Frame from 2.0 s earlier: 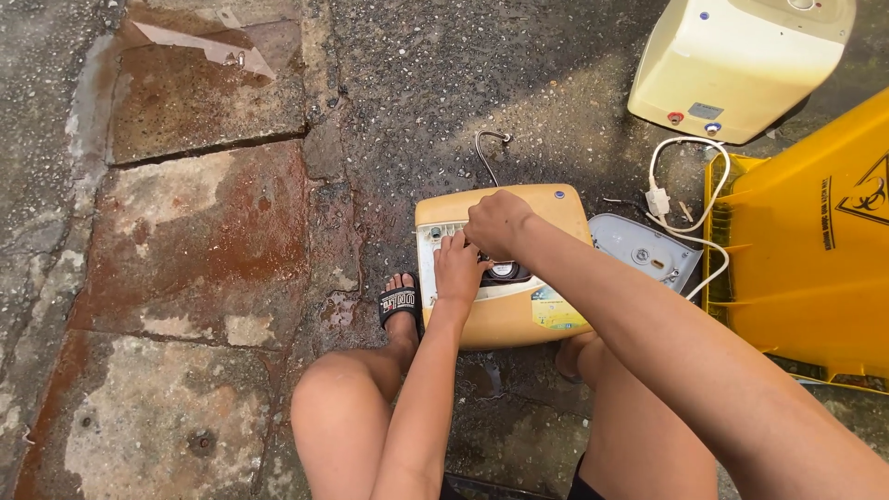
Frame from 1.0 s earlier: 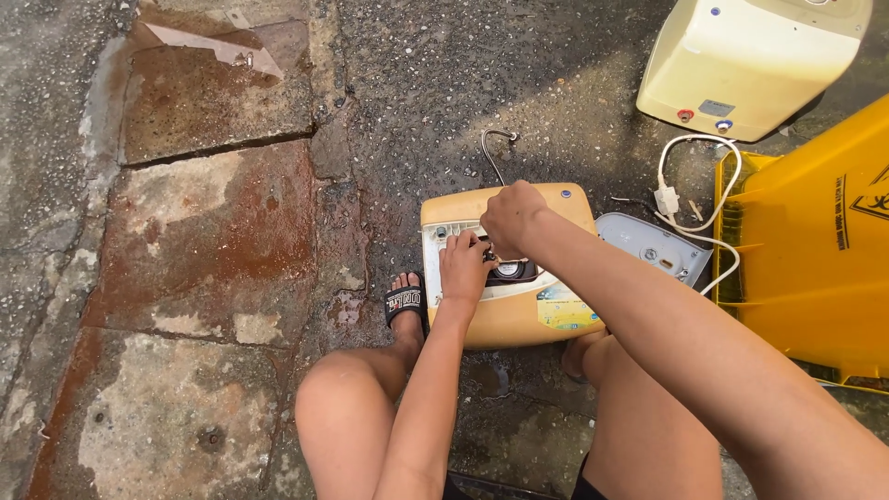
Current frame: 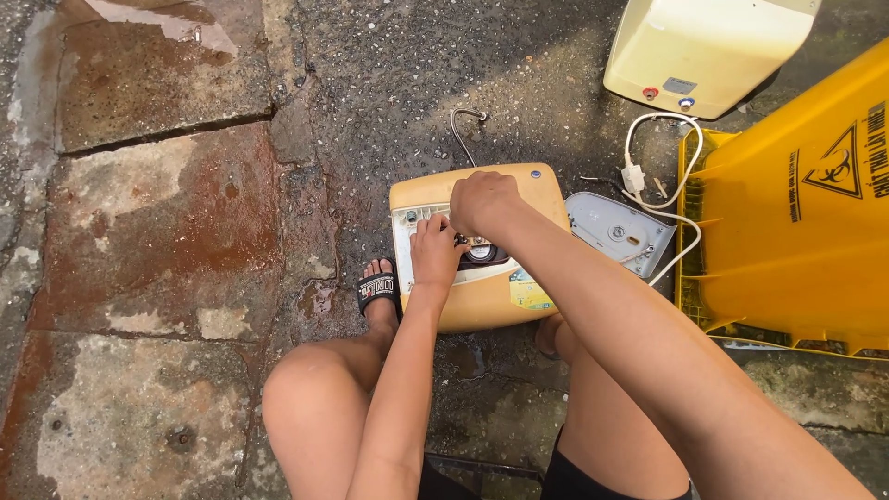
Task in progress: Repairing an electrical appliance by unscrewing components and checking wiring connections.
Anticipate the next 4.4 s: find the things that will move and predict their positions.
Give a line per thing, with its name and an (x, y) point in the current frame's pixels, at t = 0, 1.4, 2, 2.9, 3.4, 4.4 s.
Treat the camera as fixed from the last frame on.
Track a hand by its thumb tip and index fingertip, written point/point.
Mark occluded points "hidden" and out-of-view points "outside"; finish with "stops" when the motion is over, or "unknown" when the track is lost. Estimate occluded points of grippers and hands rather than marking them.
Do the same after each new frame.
left hand: (465, 249)/(455, 236) (466, 249)/(457, 236) (462, 244)/(457, 236) (462, 247)/(457, 233) (459, 249)/(457, 233) (471, 231)/(469, 216)

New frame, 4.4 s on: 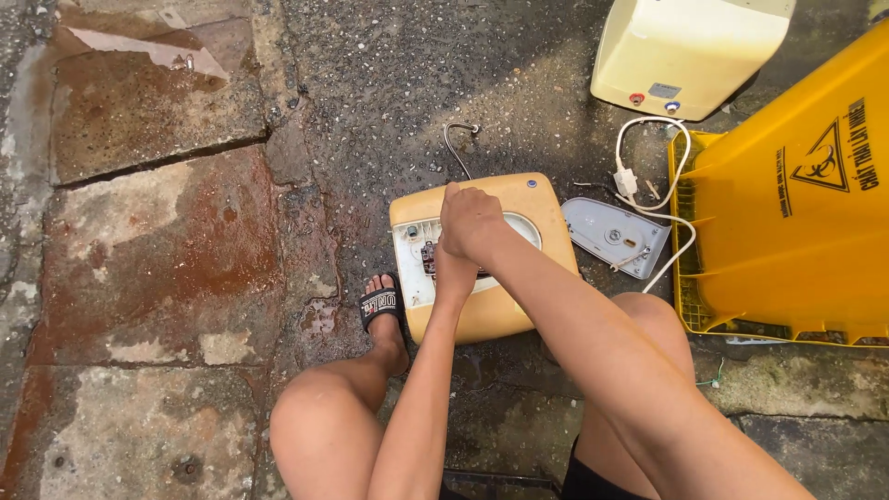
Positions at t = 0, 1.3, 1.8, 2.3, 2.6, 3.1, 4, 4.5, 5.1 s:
gray and blue screwdriver: hidden hidden hidden hidden hidden (466, 227) hidden hidden (534, 221)
left hand: (469, 243)/(466, 229) (478, 255)/(484, 245) (479, 228)/(480, 231) (479, 236)/(476, 232) (485, 238)/(490, 230) (480, 231)/(476, 225) (478, 234)/(482, 220) (474, 231)/(480, 215) (495, 236)/(499, 227)
right hand: (451, 225)/(460, 210) (454, 181)/(449, 222) (439, 192)/(436, 226) (432, 189)/(440, 231) (469, 172)/(452, 211) (450, 187)/(441, 211) (470, 175)/(457, 214) (458, 175)/(454, 214) (605, 135)/(593, 170)

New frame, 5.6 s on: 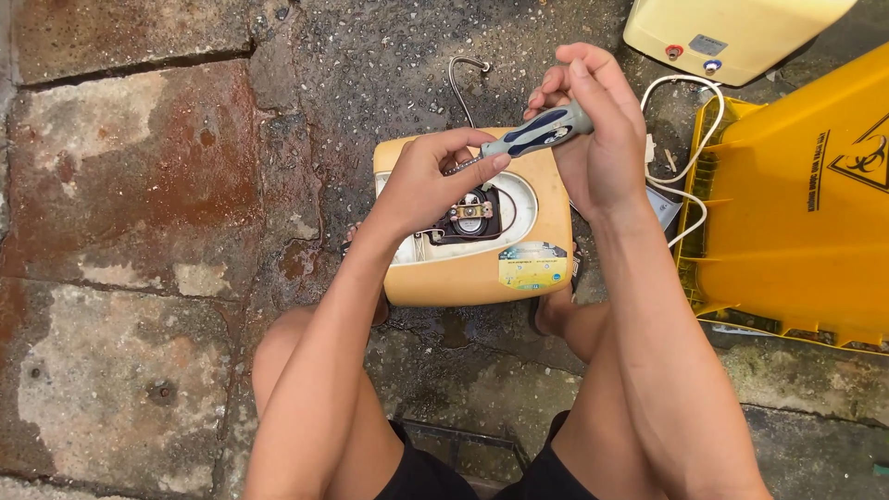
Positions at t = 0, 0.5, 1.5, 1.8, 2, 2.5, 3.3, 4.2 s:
gray and blue screwdriver: (528, 137) (478, 125) (431, 219) (431, 222) (427, 220) (429, 223) (445, 220) (452, 241)
left hand: (505, 161)/(506, 153) (456, 148)/(446, 144) (409, 218)/(402, 213) (405, 219)/(401, 210) (402, 219)/(399, 210) (402, 219)/(397, 210) (419, 216)/(413, 210) (433, 238)/(425, 229)
right hand: (580, 64)/(562, 53) (541, 135)/(543, 124) (470, 186)/(469, 186) (467, 186)/(466, 187) (468, 189)/(467, 190) (469, 195)/(470, 197) (497, 189)/(490, 186) (492, 191)/(484, 195)

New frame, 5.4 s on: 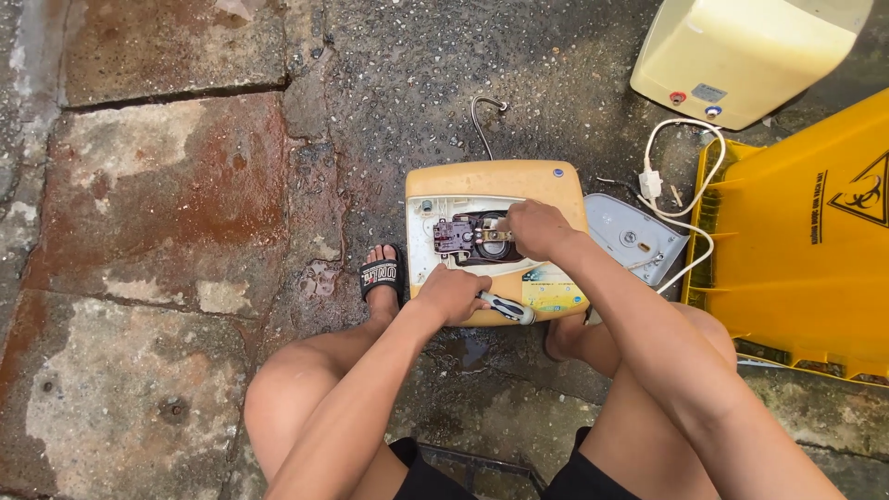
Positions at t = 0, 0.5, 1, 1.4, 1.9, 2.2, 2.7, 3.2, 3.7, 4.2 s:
gray and blue screwdriver: (501, 306) (543, 191) (438, 38) (440, 25) (404, 79) (363, 96) (388, 95) (394, 87) (398, 91) (392, 81)
left hand: (487, 301)/(486, 291) (520, 201)/(514, 186) (435, 59)/(447, 68) (450, 31)/(440, 31) (428, 103)/(409, 90) (397, 124)/(375, 109) (409, 119)/(385, 90) (416, 106)/(395, 82) (419, 113)/(400, 89) (414, 100)/(391, 74)
right hand: (522, 233)/(507, 230) (685, 174)/(675, 153) (627, 174)/(615, 157) (619, 175)/(612, 159) (584, 181)/(577, 163) (552, 174)/(545, 158) (534, 171)/(528, 158) (534, 167)/(529, 154) (552, 162)/(547, 150) (568, 166)/(563, 156)

